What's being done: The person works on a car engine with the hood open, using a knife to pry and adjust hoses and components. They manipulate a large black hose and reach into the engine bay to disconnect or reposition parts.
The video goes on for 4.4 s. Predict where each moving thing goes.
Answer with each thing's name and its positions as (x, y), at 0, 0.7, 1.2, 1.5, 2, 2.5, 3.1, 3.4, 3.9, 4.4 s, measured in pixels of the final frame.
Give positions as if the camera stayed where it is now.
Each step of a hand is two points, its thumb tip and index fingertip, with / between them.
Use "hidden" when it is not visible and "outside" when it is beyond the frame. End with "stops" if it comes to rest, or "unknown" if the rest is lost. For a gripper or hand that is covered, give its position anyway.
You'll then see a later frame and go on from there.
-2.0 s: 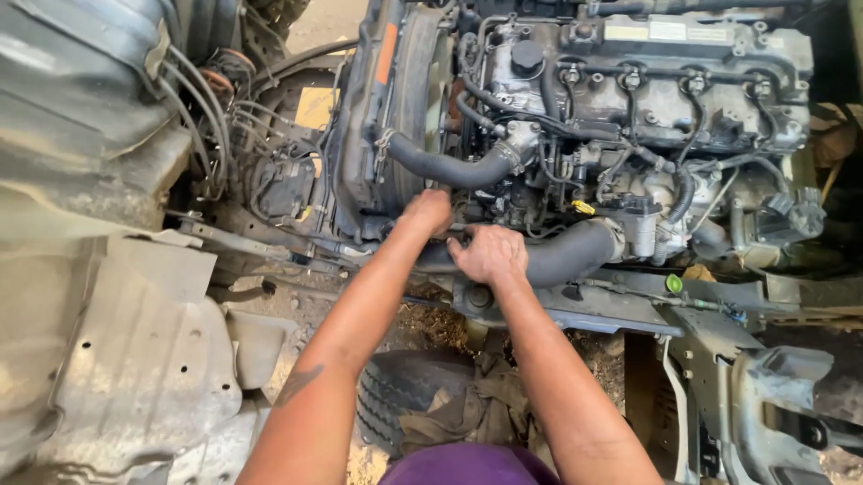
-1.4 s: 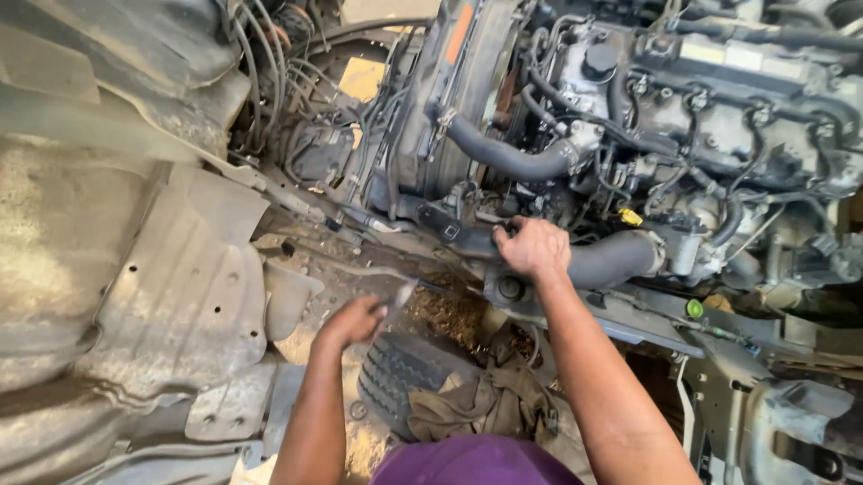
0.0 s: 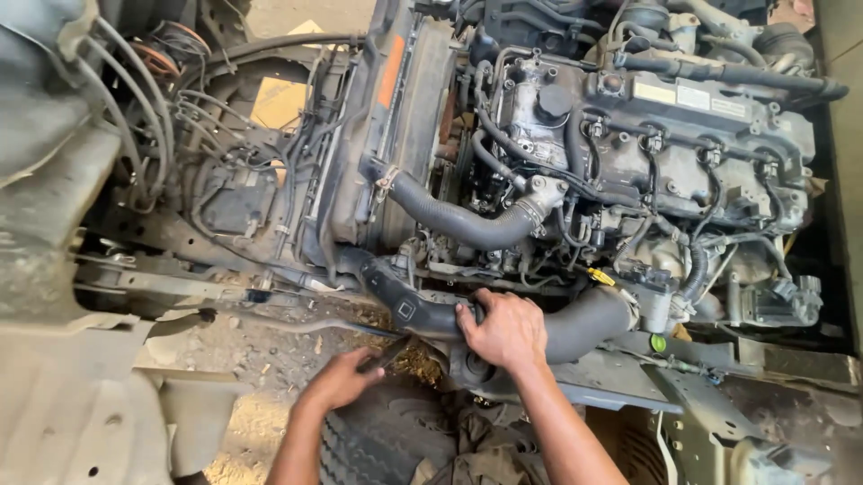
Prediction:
knife with pointed steel blade: (383, 356) (389, 288) (417, 278) (431, 273) (450, 266) (451, 278) hidden hidden hidden hidden
left hand: (381, 372)/(382, 356) (382, 331)/(377, 297) (449, 228)/(448, 224) (452, 216)/(444, 215) (432, 259)/(432, 255) (439, 302)/(437, 286) (471, 239)/(470, 242) (467, 237)/(462, 244) (484, 234)/(471, 241) (480, 240)/(475, 243)
right hand: (459, 307)/(478, 302) (467, 321)/(467, 302) (448, 279)/(455, 273) (465, 276)/(466, 271) (474, 284)/(473, 279) (498, 309)/(509, 273) (506, 308)/(525, 311) stops

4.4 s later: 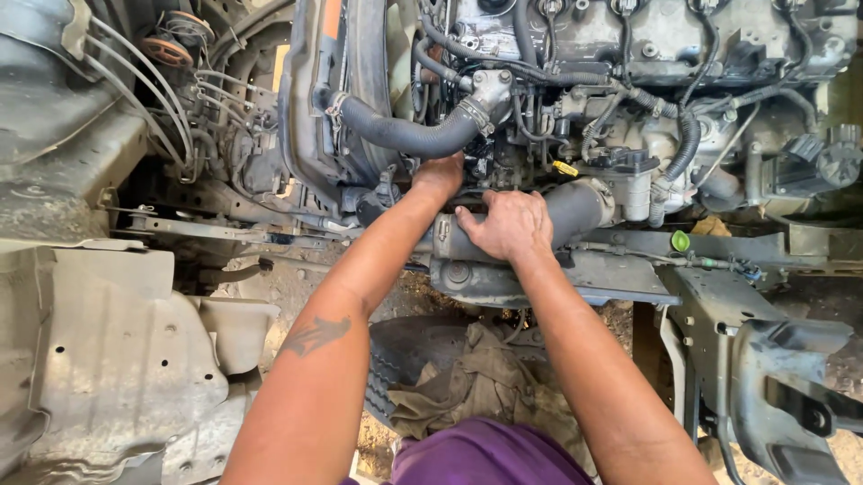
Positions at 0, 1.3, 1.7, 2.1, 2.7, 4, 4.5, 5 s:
left hand: (455, 160)/(457, 166) (456, 157)/(459, 161) (453, 160)/(457, 162) (453, 161)/(454, 167) (463, 170)/(447, 166) (454, 164)/(440, 170) (453, 169)/(436, 170) (456, 170)/(443, 171)

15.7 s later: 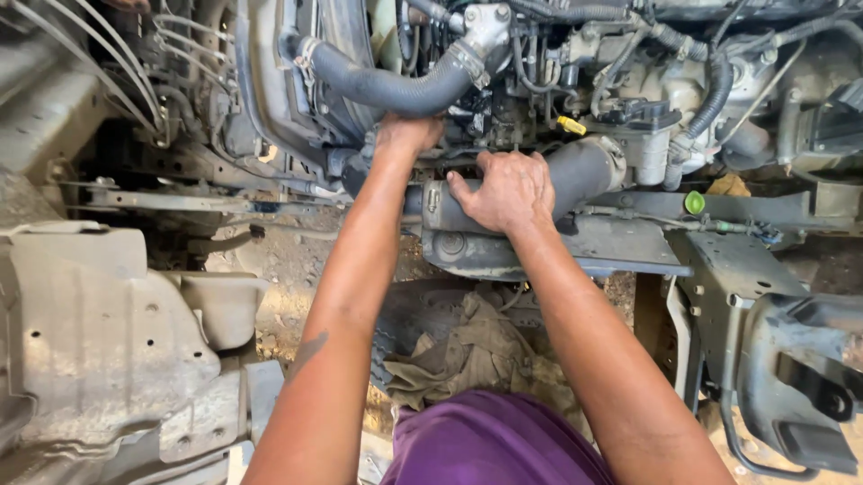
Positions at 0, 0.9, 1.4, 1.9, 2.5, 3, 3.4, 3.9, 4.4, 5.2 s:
knife with pointed steel blade: hidden hidden hidden hidden hidden hidden hidden hidden (478, 125) (428, 146)
left hand: (439, 104)/(428, 118) (461, 117)/(455, 116) (461, 104)/(456, 110) (456, 119)/(458, 115) (461, 142)/(466, 129) (467, 139)/(469, 131) (468, 140)/(469, 136) (468, 142)/(467, 142) (474, 136)/(470, 132) (422, 164)/(413, 147)

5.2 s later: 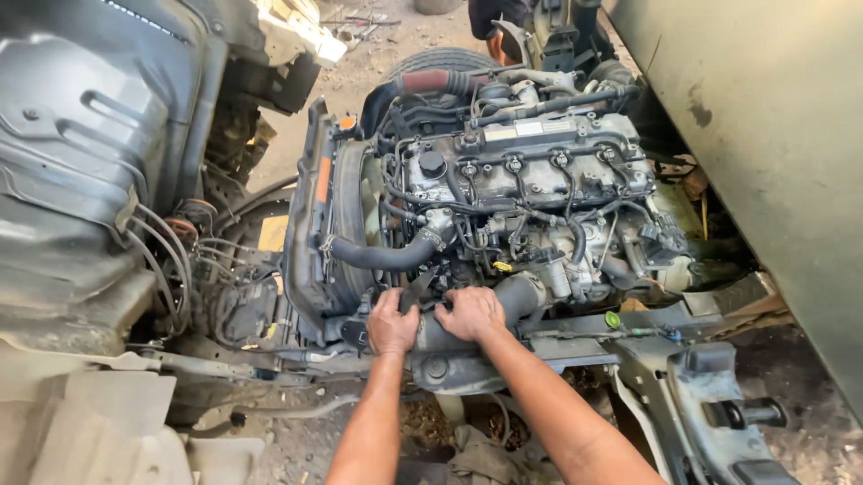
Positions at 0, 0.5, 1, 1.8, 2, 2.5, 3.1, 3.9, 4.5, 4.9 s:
right hand: (435, 308)/(450, 311) (437, 309)/(451, 314) (436, 310)/(451, 314) (448, 359)/(450, 318) stops

